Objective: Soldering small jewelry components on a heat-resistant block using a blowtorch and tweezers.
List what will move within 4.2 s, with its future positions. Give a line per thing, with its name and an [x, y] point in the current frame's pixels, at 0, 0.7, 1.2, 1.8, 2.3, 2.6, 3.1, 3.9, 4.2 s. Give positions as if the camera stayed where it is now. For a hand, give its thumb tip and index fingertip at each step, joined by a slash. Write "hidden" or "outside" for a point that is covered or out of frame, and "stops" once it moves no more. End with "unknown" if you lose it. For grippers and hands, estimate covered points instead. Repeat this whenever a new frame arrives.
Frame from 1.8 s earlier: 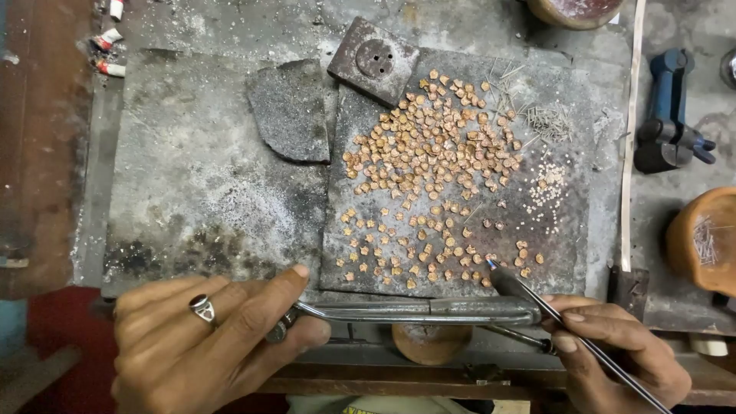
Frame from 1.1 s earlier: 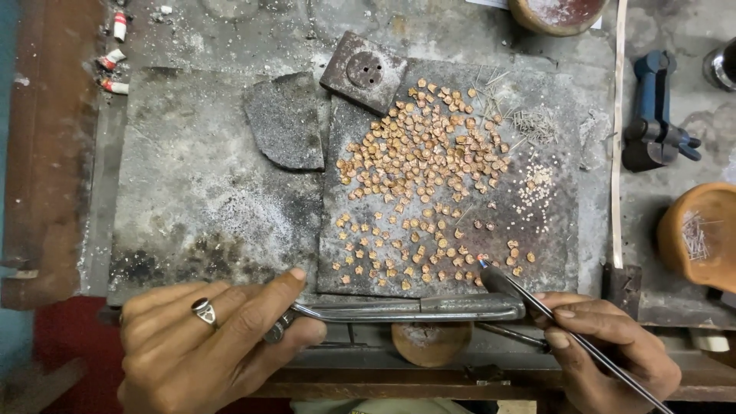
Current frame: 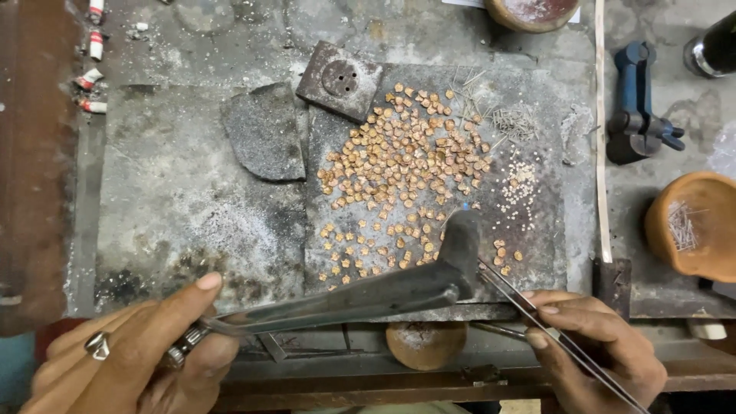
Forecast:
metal blowtorch: [351, 301] [370, 294] [378, 297] [388, 296] [394, 295] [407, 296] [423, 295] [429, 291] [430, 290]
long steel tweezers: [561, 336] [645, 210] [645, 211] [620, 295] [625, 311] [632, 307] [619, 315] [615, 310] [613, 310]
left hand: [218, 328]/[203, 274] [230, 323]/[219, 270] [240, 322]/[225, 271] [263, 326]/[244, 275] [271, 322]/[251, 276] [300, 320]/[276, 277] [332, 322]/[315, 278] [345, 314]/[324, 275] [347, 314]/[326, 273]
right hand: [529, 331]/[545, 314] [612, 193]/[631, 190] [616, 202]/[631, 199] [576, 277]/[589, 273] [569, 289]/[583, 278] [570, 293]/[580, 277] [582, 295]/[589, 289] [576, 290]/[592, 285] [579, 290]/[593, 289]

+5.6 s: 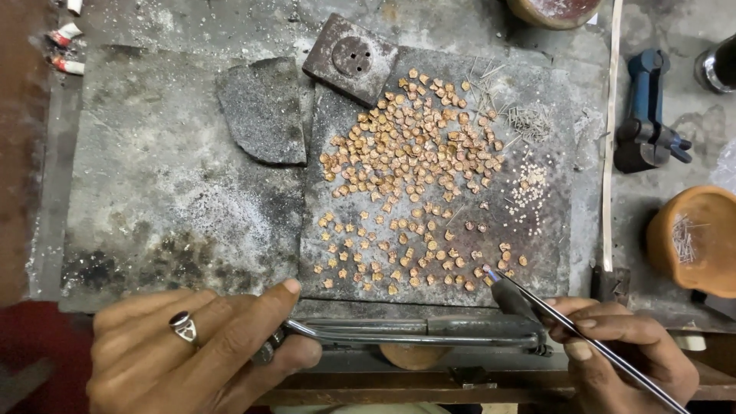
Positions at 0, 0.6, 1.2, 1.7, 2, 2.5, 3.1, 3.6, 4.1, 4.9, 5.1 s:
metal blowtorch: [420, 331] [427, 335] [428, 330] [429, 329] [429, 329] [401, 292] [365, 274] [392, 283] [429, 286] [447, 287] [448, 282]
long steel tweezers: [590, 339] [590, 341] [595, 346] [596, 346] [597, 347] [600, 350] [652, 324] [656, 276] [643, 316] [624, 313] [623, 311]
left hand: [319, 343]/[295, 291] [336, 343]/[305, 290] [332, 337]/[308, 292] [336, 338]/[309, 292] [335, 340]/[310, 292] [261, 317]/[236, 263] [231, 326]/[223, 242] [256, 311]/[240, 253] [332, 311]/[315, 262] [355, 310]/[334, 266] [357, 308]/[336, 265]
right hand: [573, 341]/[585, 334] [572, 341]/[585, 331] [570, 342]/[585, 332] [570, 342]/[585, 334] [571, 345]/[585, 333] [569, 337]/[585, 332] [627, 314]/[635, 303] [606, 260]/[615, 246] [611, 300]/[624, 299] [590, 294]/[604, 289] [588, 291]/[605, 289]

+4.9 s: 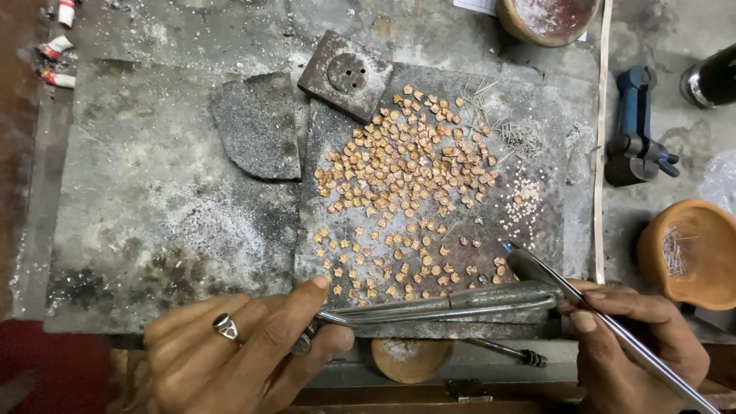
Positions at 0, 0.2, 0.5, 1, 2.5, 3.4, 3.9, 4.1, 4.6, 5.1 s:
metal blowtorch: [439, 307] [441, 303] [441, 304] [442, 303] [392, 349] [400, 353] [403, 346] [403, 348] [405, 345] [385, 312]
long steel tweezers: [615, 328] [614, 326] [613, 327] [614, 328] [579, 354] [580, 358] [583, 359] stops
left hand: [347, 331]/[326, 287] [349, 329]/[327, 285] [350, 330]/[329, 285] [351, 329]/[326, 282] [291, 355]/[267, 302] [306, 363]/[274, 311] [308, 358]/[280, 310] [310, 357]/[281, 311] [311, 355]/[283, 309] [238, 337]/[214, 284]
right hand: [581, 308]/[595, 304] [579, 305]/[596, 303] [579, 308]/[594, 302] [577, 307]/[593, 301] [562, 355]/[573, 347] [555, 357]/[567, 343] [555, 354]/[566, 340] stops

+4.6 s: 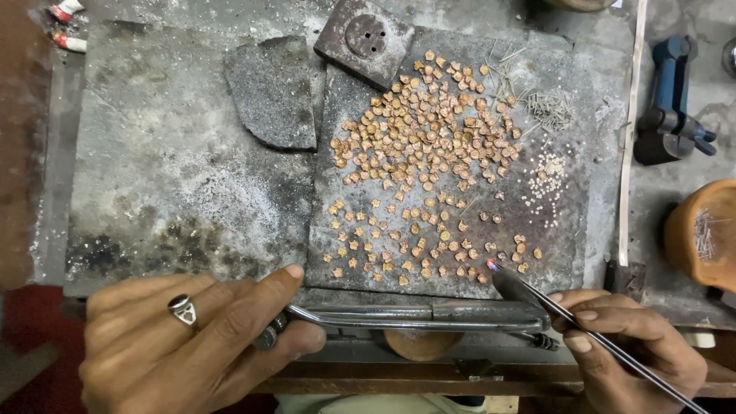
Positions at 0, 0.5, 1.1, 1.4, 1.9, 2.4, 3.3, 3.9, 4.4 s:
metal blowtorch: [423, 316] [403, 283] [379, 267] [389, 264] [404, 265] [395, 266] [429, 285] [475, 284] [477, 274]
long steel tweezers: [604, 339] [606, 342] [667, 277] [678, 208] [669, 161] [689, 145] [622, 346] [632, 327] [632, 325]
left hand: [327, 324]/[299, 277] [254, 302]/[230, 249] [218, 298]/[192, 233] [235, 297]/[211, 241] [252, 302]/[232, 246] [241, 301]/[225, 251] [331, 310]/[306, 266] [376, 307]/[351, 260] [384, 299]/[358, 259]
right hand: [573, 333]/[586, 321] [572, 332]/[582, 318] [650, 278]/[659, 266] [646, 195]/[671, 184] [643, 178]/[654, 151] [662, 158]/[674, 152] [571, 307]/[588, 310] [608, 299]/[616, 300] [606, 295]/[619, 301]

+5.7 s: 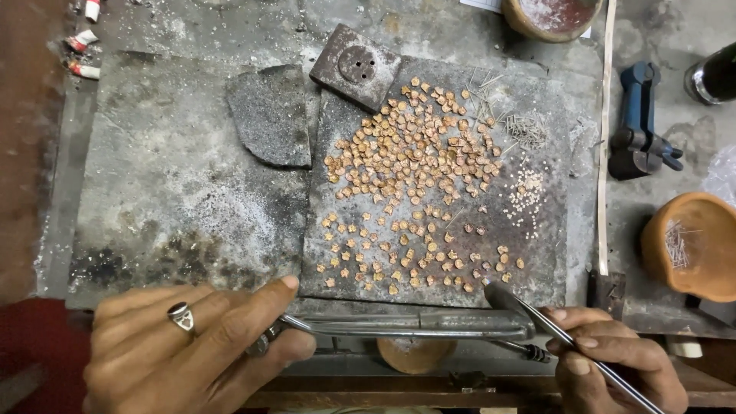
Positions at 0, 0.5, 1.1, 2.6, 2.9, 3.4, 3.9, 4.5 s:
metal blowtorch: [411, 324] [418, 328] [425, 332] [427, 333] [396, 290] [371, 274] [371, 266] [390, 272]
long steel tweezers: [581, 350] [593, 349] [603, 351] [610, 355] [609, 355] [613, 342] [644, 257] [640, 191]
left hand: [314, 334]/[290, 291] [328, 338]/[304, 290] [338, 345]/[315, 296] [335, 350]/[315, 292] [256, 311]/[239, 262] [217, 304]/[203, 249] [224, 301]/[206, 248] [246, 310]/[229, 253]
right hand: [576, 357]/[583, 350] [580, 351]/[584, 343] [586, 356]/[590, 342] [583, 350]/[587, 339] [581, 348]/[586, 339] [573, 321]/[583, 315] [630, 254]/[650, 246] [614, 188]/[636, 177]

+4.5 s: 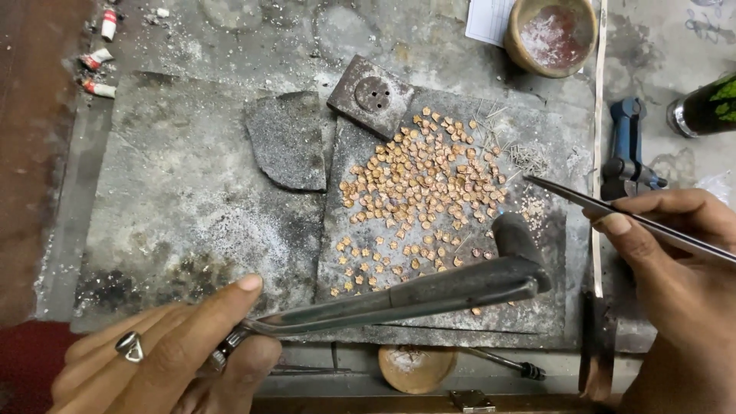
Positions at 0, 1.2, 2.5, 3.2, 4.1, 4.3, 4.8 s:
metal blowtorch: [408, 299] [401, 289] [410, 285] [461, 281] [457, 268] stops
long steel tweezers: [633, 219] [638, 266] [650, 299] [647, 323] [647, 317] stops
left hand: [269, 338]/[251, 279] [264, 330]/[251, 279] [296, 325]/[278, 280] [372, 310]/[352, 279] [381, 300]/[360, 267] stops
right hand: [609, 216]/[628, 206] [589, 247]/[607, 250] [601, 289]/[612, 278] [575, 282]/[584, 275] [571, 275]/[585, 267] [573, 275]/[585, 267] [577, 272]/[588, 267]

